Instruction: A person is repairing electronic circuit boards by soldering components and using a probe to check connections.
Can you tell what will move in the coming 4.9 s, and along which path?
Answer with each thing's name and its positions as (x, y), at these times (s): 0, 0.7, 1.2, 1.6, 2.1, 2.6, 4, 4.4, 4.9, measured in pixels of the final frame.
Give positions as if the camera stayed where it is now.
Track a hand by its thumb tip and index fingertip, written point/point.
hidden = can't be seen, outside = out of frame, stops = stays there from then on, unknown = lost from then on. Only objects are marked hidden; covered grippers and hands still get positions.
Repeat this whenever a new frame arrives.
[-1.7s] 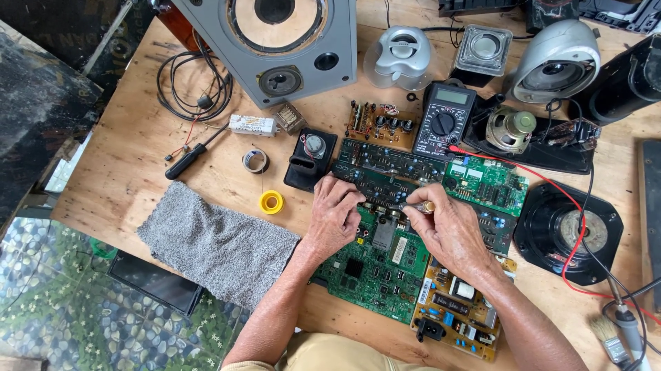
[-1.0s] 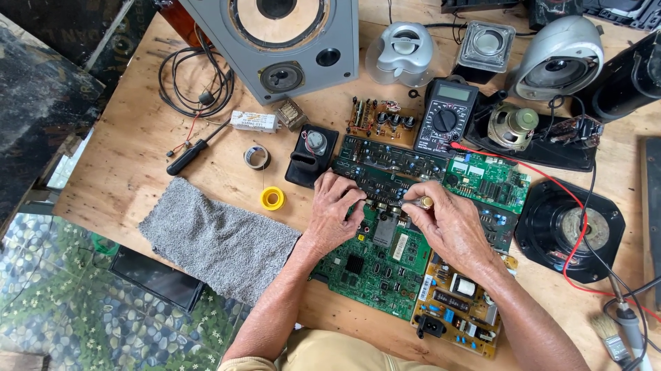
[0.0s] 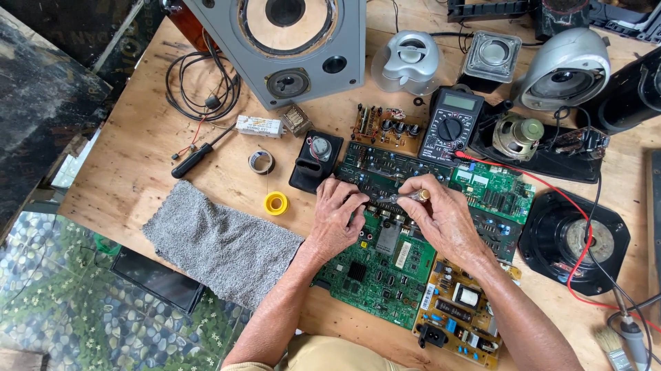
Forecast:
clear tester screwdriver with brass cap: (403, 198) (400, 201) (388, 205) (383, 204) (384, 201) (394, 195) stops
left hand: (361, 203)/(366, 200) (359, 207)/(367, 202) (356, 208)/(366, 201) (359, 206)/(367, 199) (357, 206)/(366, 199) (354, 205)/(366, 194) stops
right hand: (402, 199)/(404, 190) (401, 205)/(403, 199) (389, 205)/(392, 205) (379, 203)/(387, 204) (376, 202)/(382, 201) (384, 195)/(388, 197) (384, 195)/(386, 195) stops

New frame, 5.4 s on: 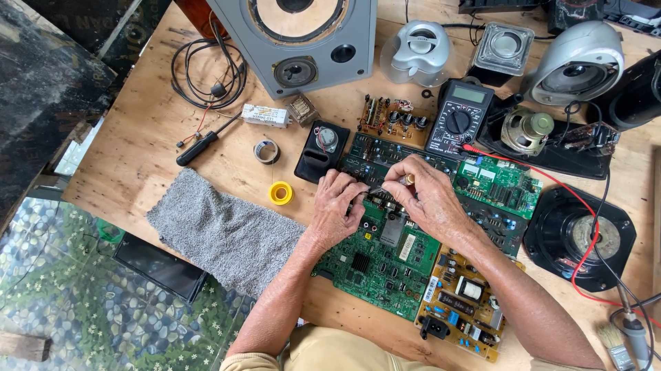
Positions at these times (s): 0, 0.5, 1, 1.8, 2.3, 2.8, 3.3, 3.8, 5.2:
clear tester screwdriver with brass cap: (396, 183) (410, 194) (450, 212) (447, 208) (443, 206) (443, 207) (443, 204) (444, 205) (471, 220)
left hand: (359, 193)/(366, 190) (360, 191)/(366, 190) (375, 201)/(384, 196) (388, 205)/(394, 202) (385, 205)/(396, 202) (383, 205)/(397, 201) (383, 205)/(396, 200) (382, 205)/(395, 201) (407, 221)/(422, 207)
right hand: (387, 184)/(392, 181) (409, 192)/(409, 191) (458, 211)/(461, 208) (453, 205)/(461, 202) (447, 202)/(455, 200) (447, 202)/(454, 201) (447, 199)/(454, 198) (448, 199)/(456, 198) (471, 216)/(477, 211)

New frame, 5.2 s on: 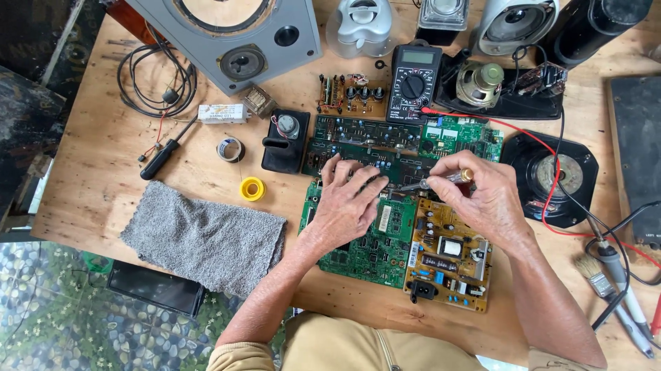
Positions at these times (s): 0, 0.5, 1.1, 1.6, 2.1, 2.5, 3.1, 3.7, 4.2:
clear tester screwdriver with brass cap: (432, 182) (437, 184) (438, 180) (436, 182) (435, 181) (437, 183) (439, 191) (432, 192) (426, 196)
left hand: (375, 196)/(386, 179) (393, 197)/(398, 181) (396, 198)/(399, 184) (394, 198)/(405, 167) (398, 200)/(401, 182) stops
right hand: (432, 179)/(436, 173) (436, 188)/(435, 180) (436, 181)/(439, 172) (434, 182)/(437, 173) (434, 184)/(437, 175) (433, 185)/(436, 177) (432, 195)/(432, 189) (427, 199)/(428, 191) (421, 201)/(423, 198)

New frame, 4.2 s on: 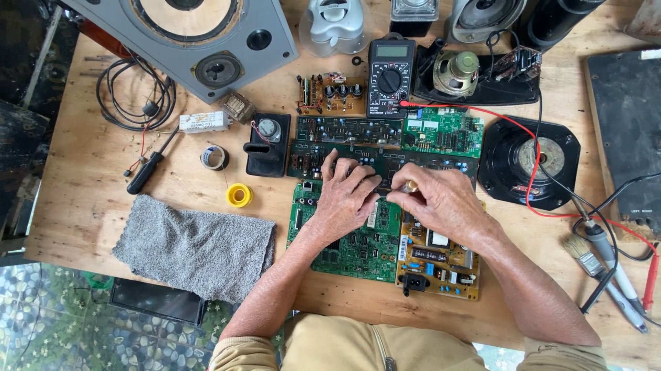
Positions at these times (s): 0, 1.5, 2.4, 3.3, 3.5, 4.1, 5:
clear tester screwdriver with brass cap: (403, 189) (407, 187) (415, 183) stops
right hand: (399, 194)/(400, 191) (400, 196)/(408, 189) (415, 184)/(422, 172) (416, 181)/(423, 172) (419, 180)/(428, 172) (420, 175)/(429, 170) (414, 184)/(423, 174)

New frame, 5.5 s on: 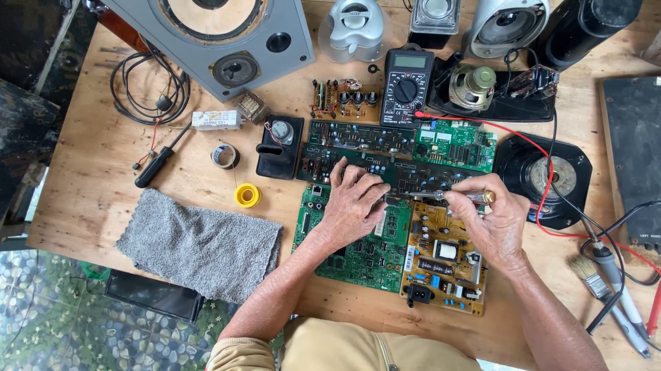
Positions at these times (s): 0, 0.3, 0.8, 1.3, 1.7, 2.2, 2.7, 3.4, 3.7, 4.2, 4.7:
clear tester screwdriver with brass cap: (446, 196) (443, 194) (418, 191) (414, 190) (413, 192) (413, 188) (436, 191) (428, 195) stops
left hand: (384, 202)/(388, 186) (384, 205)/(388, 183) (370, 205)/(369, 184) (368, 200)/(368, 185) (369, 200)/(368, 187) (370, 201)/(368, 187) (370, 202)/(369, 188) (383, 204)/(381, 183) (381, 202)/(382, 188) stops
right hand: (445, 195)/(456, 185) (446, 193)/(454, 186) (420, 189)/(427, 183) (416, 186)/(423, 180) (412, 189)/(423, 183) (411, 185)/(422, 182) (437, 187)/(446, 183) (428, 190)/(435, 186) stops

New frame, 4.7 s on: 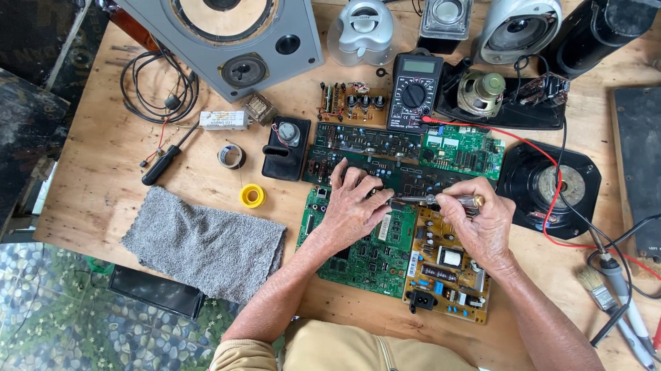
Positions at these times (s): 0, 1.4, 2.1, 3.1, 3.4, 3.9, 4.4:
clear tester screwdriver with brass cap: (439, 200) (464, 202) (447, 216) (462, 213) (464, 212) (462, 209) (462, 206)
right hand: (438, 194)/(446, 192) (463, 200)/(477, 198) (438, 216)/(446, 211) (452, 216)/(462, 207) (451, 216)/(461, 208) (455, 212)/(469, 206) (456, 209)/(471, 202)

